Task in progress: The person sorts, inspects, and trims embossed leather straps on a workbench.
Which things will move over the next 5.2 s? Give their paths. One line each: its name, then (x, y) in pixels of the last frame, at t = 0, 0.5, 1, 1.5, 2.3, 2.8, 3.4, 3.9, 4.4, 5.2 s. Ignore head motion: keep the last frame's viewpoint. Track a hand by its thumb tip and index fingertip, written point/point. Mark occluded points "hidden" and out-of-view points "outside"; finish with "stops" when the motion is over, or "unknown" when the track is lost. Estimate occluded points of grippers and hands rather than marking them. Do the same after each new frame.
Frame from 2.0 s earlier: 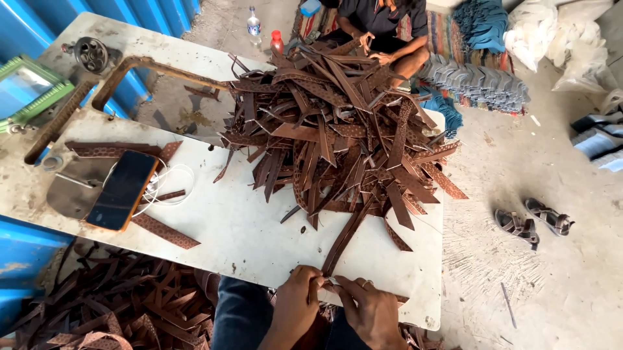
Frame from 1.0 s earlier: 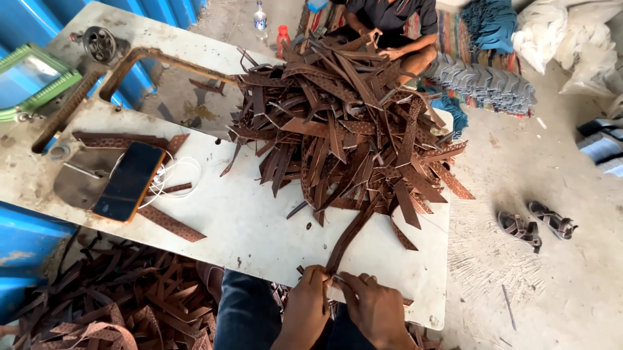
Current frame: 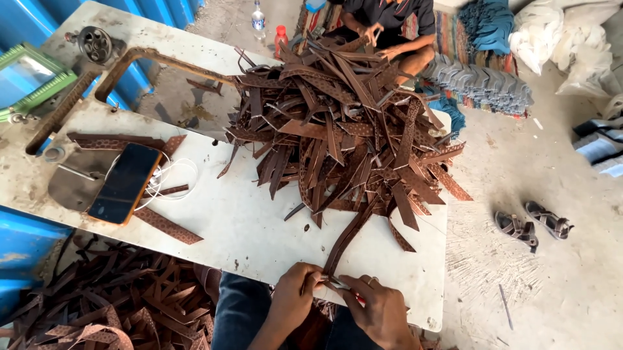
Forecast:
brown leather sandal strap: (336, 254) (339, 253) (337, 252) (336, 251) (332, 251) (331, 250) (331, 252) (331, 251) (332, 251) (277, 257)
left hand: (315, 273)/(317, 273) (314, 272)/(320, 273) (314, 272)/(319, 271) (326, 277)/(322, 274) (308, 270)/(307, 273) (309, 268)/(308, 273) (307, 272)/(304, 271) (302, 270)/(300, 272) (305, 273)/(302, 273) (280, 293)/(282, 291)
right hand: (347, 292)/(343, 277) (345, 290)/(345, 278) (341, 286)/(341, 273) (338, 287)/(342, 272) (334, 285)/(333, 274) (330, 282)/(330, 270) (326, 281)/(327, 268) (324, 281)/(329, 271) (324, 280)/(325, 268) (286, 309)/(294, 289)

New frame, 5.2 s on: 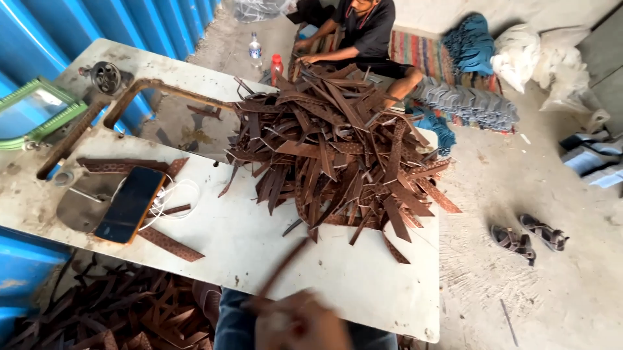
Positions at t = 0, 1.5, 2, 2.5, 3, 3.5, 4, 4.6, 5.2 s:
red-handled thread snips: hidden (385, 321) (366, 299) (349, 303) (350, 296) (339, 291) stops
right hand: (286, 327)/(294, 307) (394, 317)/(382, 292) (358, 302)/(362, 274) (338, 300)/(342, 294) (347, 299)/(351, 277) (342, 296)/(342, 285) stops

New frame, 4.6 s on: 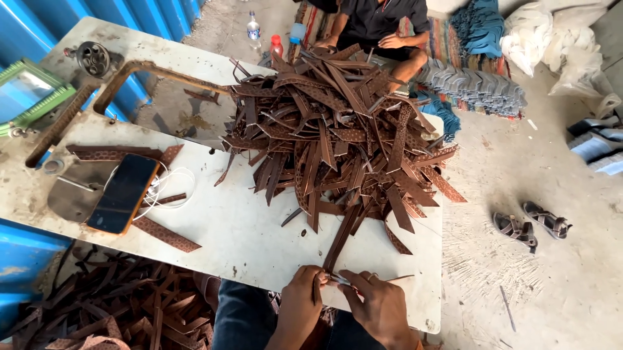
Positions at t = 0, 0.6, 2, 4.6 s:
left hand: (320, 276)/(322, 274) (316, 275)/(321, 276) (319, 293)/(320, 285) (302, 293)/(299, 284)
right hand: (342, 287)/(345, 275) (343, 288)/(344, 279) (338, 284)/(337, 277) (401, 141)/(410, 137)

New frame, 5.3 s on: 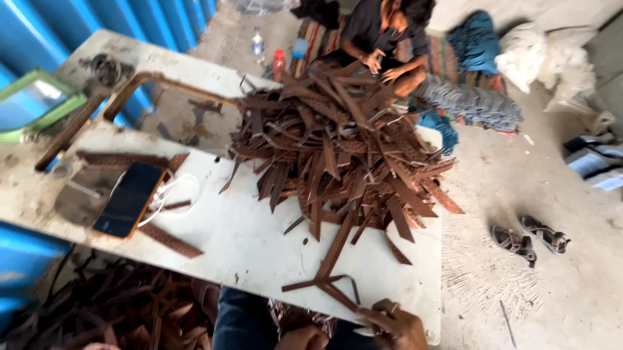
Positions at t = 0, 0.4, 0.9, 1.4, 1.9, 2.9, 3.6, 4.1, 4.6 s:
red-handled thread snips: (370, 331) (366, 287) (343, 286) (349, 290) (349, 289) (336, 284) stops
right hand: (371, 324)/(359, 310) (364, 290)/(364, 272) (352, 293)/(348, 274) (352, 294)/(351, 280) (346, 288)/(346, 270) (345, 288)/(340, 280) stops

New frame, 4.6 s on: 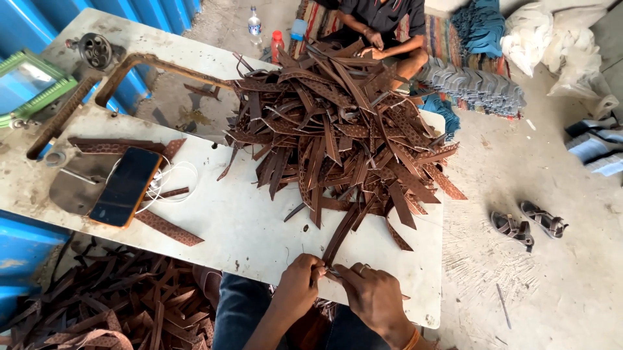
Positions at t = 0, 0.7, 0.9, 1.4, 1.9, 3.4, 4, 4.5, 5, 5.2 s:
red-handled thread snips: (334, 273) (336, 273) (333, 271) (336, 274) (331, 274) (339, 287) (386, 133) (373, 283) (355, 296) (347, 302)
brown leather sandal strap: hidden hidden hidden hidden hidden hidden hidden (354, 263) (340, 258) (317, 255)
dark brown leather strap: hidden hidden hidden hidden hidden hidden hidden (348, 238) (364, 238) (364, 238)
left hand: (320, 269)/(318, 267) (317, 269)/(318, 268) (315, 270)/(318, 269) (324, 273)/(317, 272) (314, 272)/(309, 271) (296, 324)/(287, 323) (294, 291)/(286, 274) (322, 298)/(325, 298) (335, 270)/(333, 266) (317, 279)/(321, 273)
right hand: (343, 280)/(338, 267) (338, 279)/(337, 267) (338, 277)/(335, 268) (334, 278)/(332, 266) (335, 281)/(331, 268) (333, 294)/(335, 274) (378, 132)/(391, 128) (363, 277)/(364, 269) (344, 314)/(343, 305) (344, 302)/(340, 286)

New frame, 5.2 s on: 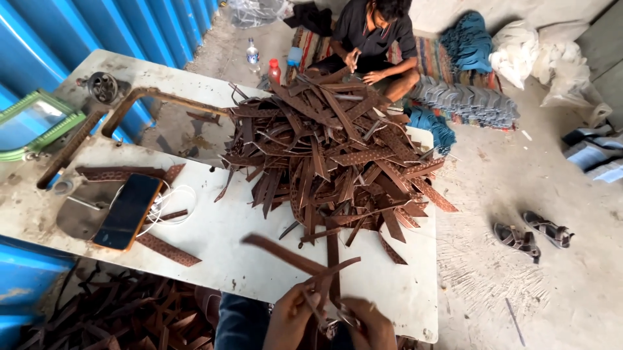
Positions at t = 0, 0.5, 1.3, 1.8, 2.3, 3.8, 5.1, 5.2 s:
red-handled thread snips: (347, 318) hidden hidden (350, 312) (338, 285) (328, 289) stops
brown leather sandal strap: (316, 270) (330, 290) (321, 278) (319, 267) (324, 262) stops
left hand: (317, 295)/(321, 289) (307, 312)/(313, 305) (317, 281)/(317, 270) (307, 289)/(310, 278) (322, 295)/(319, 279) (314, 285)/(313, 285) (313, 284)/(311, 281) (312, 285)/(311, 281)
right hand: (345, 318)/(339, 302) (379, 289)/(379, 272) (327, 337)/(326, 330) (349, 318)/(346, 291) (327, 289)/(335, 280) (335, 298)/(333, 288) (336, 294)/(334, 284) (337, 294)/(335, 283)

